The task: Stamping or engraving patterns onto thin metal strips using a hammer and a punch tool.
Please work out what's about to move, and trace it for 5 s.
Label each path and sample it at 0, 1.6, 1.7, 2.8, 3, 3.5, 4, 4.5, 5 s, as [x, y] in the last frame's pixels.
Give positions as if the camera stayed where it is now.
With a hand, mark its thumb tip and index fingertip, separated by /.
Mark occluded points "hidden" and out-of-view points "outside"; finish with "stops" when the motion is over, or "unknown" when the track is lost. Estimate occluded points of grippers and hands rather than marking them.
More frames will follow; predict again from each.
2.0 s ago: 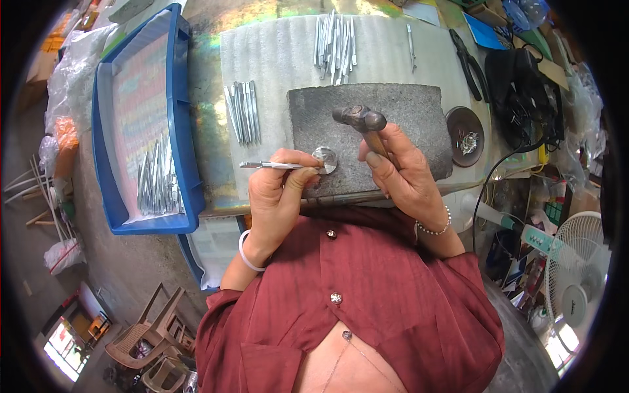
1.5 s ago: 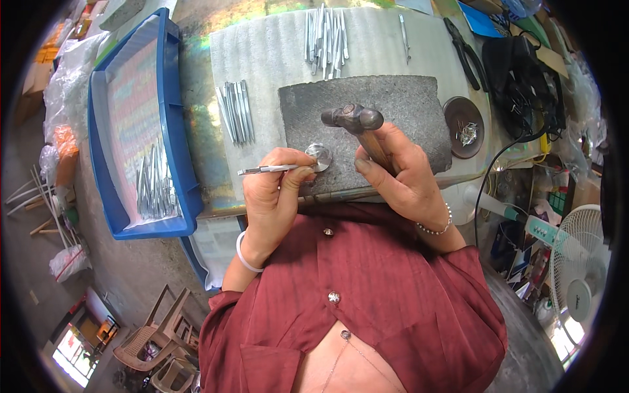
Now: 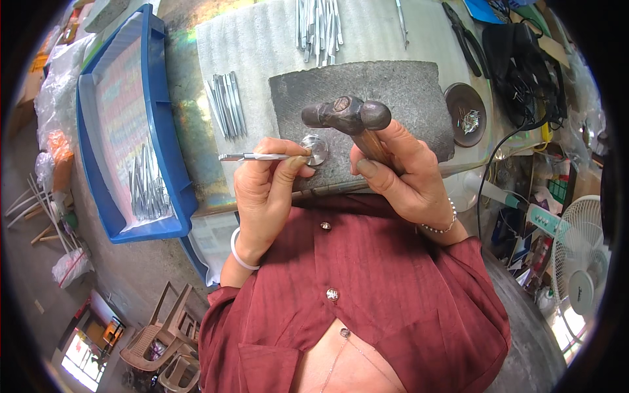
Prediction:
ball-peen hammer with wooden handle: [362, 136] [370, 146] [370, 143] [327, 204] [347, 164] [376, 203] [365, 216] [373, 212] [442, 175]
thin silver metal strip: [263, 157] [301, 163] [311, 180] [326, 169] [329, 168] [324, 168] [321, 164] [311, 160] [300, 155]
left hand: [297, 157]/[303, 152] [312, 162]/[317, 157] [307, 166]/[317, 158] [322, 171]/[324, 165] [312, 166]/[317, 157] [311, 163]/[320, 158] [315, 164]/[320, 158] [311, 161]/[320, 157] [305, 161]/[311, 159]
right hand: [361, 167]/[354, 119] [359, 180]/[355, 139] [358, 180]/[354, 143] [332, 204]/[330, 192] [357, 202]/[344, 170] [414, 229]/[397, 183] [404, 230]/[387, 187] [408, 229]/[392, 191] [431, 201]/[430, 145]

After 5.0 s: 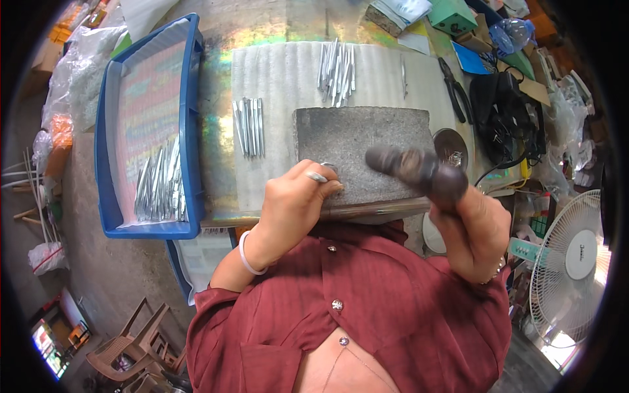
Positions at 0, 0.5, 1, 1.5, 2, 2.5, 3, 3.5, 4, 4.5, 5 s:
ball-peen hammer with wooden handle: [432, 182] [383, 160] stops
thin silver metal strip: [317, 177] [278, 159] [291, 164] [276, 183] [325, 171] [333, 185] [336, 192] [340, 190] [330, 223] [335, 222] [343, 223]
thin silver metal strip: [404, 76] [404, 76] [404, 76] [404, 66] [351, 171] [341, 184] [343, 191] [347, 189] [335, 221] [340, 222] [348, 222]
left hand: [321, 182]/[327, 181] [286, 161]/[304, 168] [305, 171]/[305, 152] [284, 183]/[293, 171] [324, 187]/[328, 171] [326, 201]/[324, 192] [330, 209]/[329, 203] [333, 209]/[331, 204] [335, 204]/[328, 208] [343, 193]/[333, 201] [356, 200]/[343, 206]
right hand: [423, 211]/[425, 163] [388, 200]/[377, 174] [452, 314]/[432, 295] [410, 68]/[412, 61] [355, 167]/[347, 168] [335, 194]/[337, 184] [336, 201]/[338, 190] [339, 200]/[340, 192] [333, 178]/[344, 188] [342, 163]/[348, 176] [355, 168]/[358, 182]

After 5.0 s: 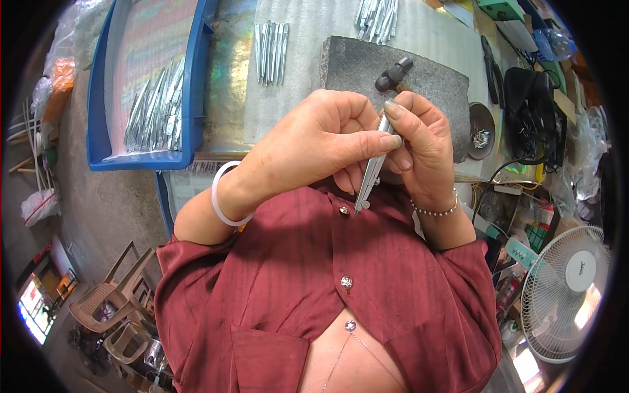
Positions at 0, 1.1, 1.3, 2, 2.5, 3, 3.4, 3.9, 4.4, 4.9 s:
thin silver metal strip: [371, 165] [376, 80] [316, 69] [362, 130] [341, 156] [341, 150] [340, 147] [335, 152] [330, 161] [332, 165]
thin silver metal strip: [377, 165] [463, 51] [451, 47] [451, 40] stops
left hand: [394, 139]/[375, 145] [387, 64]/[378, 69] [310, 52]/[311, 50] [349, 157]/[346, 145] [344, 166]/[344, 164] [344, 156]/[353, 155] [343, 155]/[357, 148] [341, 164]/[350, 155] [342, 172]/[342, 165] [342, 177]/[320, 177]
right hand: [396, 104]/[396, 121] [475, 22]/[464, 31] [450, 18]/[454, 21] [365, 121]/[357, 117] [341, 125]/[340, 125] [339, 115]/[341, 121] [336, 114]/[337, 118] [335, 117]/[330, 123] [329, 122]/[326, 128] [336, 125]/[327, 131]

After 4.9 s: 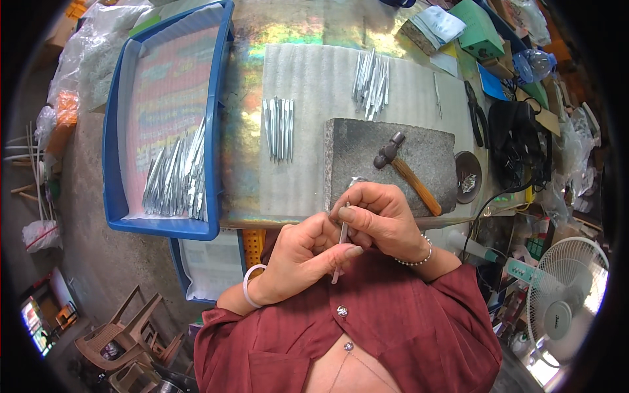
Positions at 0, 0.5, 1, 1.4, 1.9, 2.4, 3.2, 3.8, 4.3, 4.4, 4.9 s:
ball-peen hammer with wooden handle: [408, 176] [408, 176] [408, 176] [408, 176] [395, 166] [385, 165] [477, 168] [455, 163] [477, 166] [480, 167] [455, 172]
thin silver metal strip: [342, 241] [343, 236] [339, 229] [284, 189] [274, 129] hidden hidden hidden hidden hidden hidden
thin silver metal strip: hidden hidden hidden hidden hidden hidden [320, 57] [319, 164] [322, 169] [318, 167] [316, 182]
left hand: [350, 247]/[333, 248] [346, 241]/[353, 238] [340, 234]/[349, 230] [259, 189]/[272, 174] [281, 117]/[273, 109] [341, 73]/[335, 69] [326, 65]/[322, 56] [306, 158]/[309, 124] [327, 179]/[334, 155] [325, 180]/[332, 165] [340, 195]/[337, 187]
right hand: [345, 210]/[337, 214] [337, 209]/[343, 213] [336, 200]/[343, 206] [332, 212]/[324, 197] [407, 185]/[410, 168] [403, 187]/[408, 161] [474, 174]/[475, 167] [460, 174]/[464, 174] [472, 172]/[473, 174] [475, 172]/[474, 173] [447, 186]/[445, 180]

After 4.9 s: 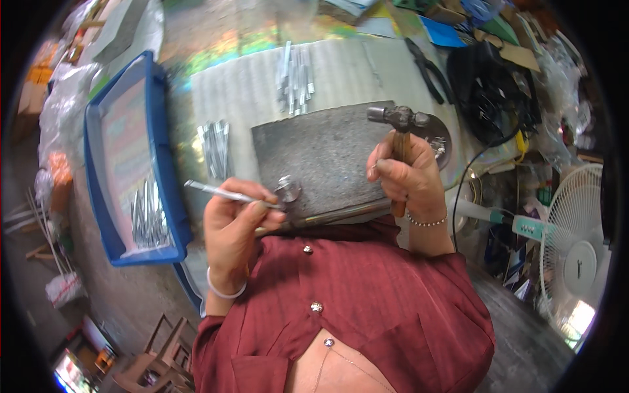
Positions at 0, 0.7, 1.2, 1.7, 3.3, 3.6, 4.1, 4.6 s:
ball-peen hammer with wooden handle: [400, 142] [322, 179] [303, 190] [290, 179] [306, 232] [289, 237] [348, 224] [325, 230]
thin silver metal strip: [234, 196] [258, 197] [256, 199] [227, 202] hidden [301, 208] [301, 203] [300, 200]
left hand: [260, 202]/[257, 195] [254, 198]/[273, 191] [253, 196]/[267, 191] [238, 202]/[245, 198] [295, 211]/[298, 200] [301, 211]/[297, 199] [285, 201]/[290, 195] [295, 201]/[294, 194]
right hand: [381, 162]/[380, 156] [294, 209]/[300, 202] [290, 214]/[293, 187] [296, 200]/[291, 167] [302, 243]/[294, 223] [298, 240]/[287, 230] [364, 246]/[332, 213] [352, 246]/[326, 217]

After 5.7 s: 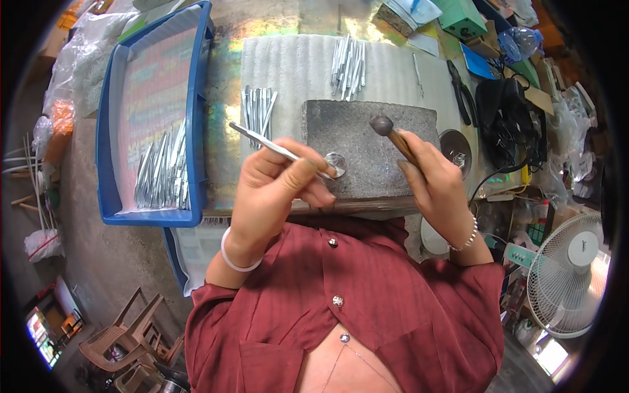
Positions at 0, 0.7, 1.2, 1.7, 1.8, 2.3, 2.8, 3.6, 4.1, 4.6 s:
ball-peen hammer with wooden handle: [399, 143] [352, 132] stops
thin silver metal strip: [418, 76] [418, 76] [436, 63] [366, 162] [355, 170] [340, 179] [349, 185] [327, 209] [331, 211] [339, 206]
thin silver metal strip: [281, 150] [285, 141] [290, 159] [319, 156] [321, 164] [334, 180] [342, 186] [332, 206] [338, 207] [341, 205]
left hand: [313, 162]/[322, 166] [296, 146]/[307, 140] [309, 166]/[314, 160] [321, 175]/[326, 150] [321, 184]/[325, 160] [326, 200]/[327, 188] [338, 207]/[337, 201] [339, 174]/[336, 185] [349, 176]/[341, 186] [347, 171]/[343, 184]
right hand: [407, 166]/[405, 130] [427, 80]/[432, 71] [427, 65]/[431, 61] [367, 154]/[357, 155] [357, 170]/[347, 162] [332, 191]/[333, 178] [337, 196]/[348, 186] [338, 147]/[342, 159] [351, 151]/[353, 164] [353, 150]/[355, 164]

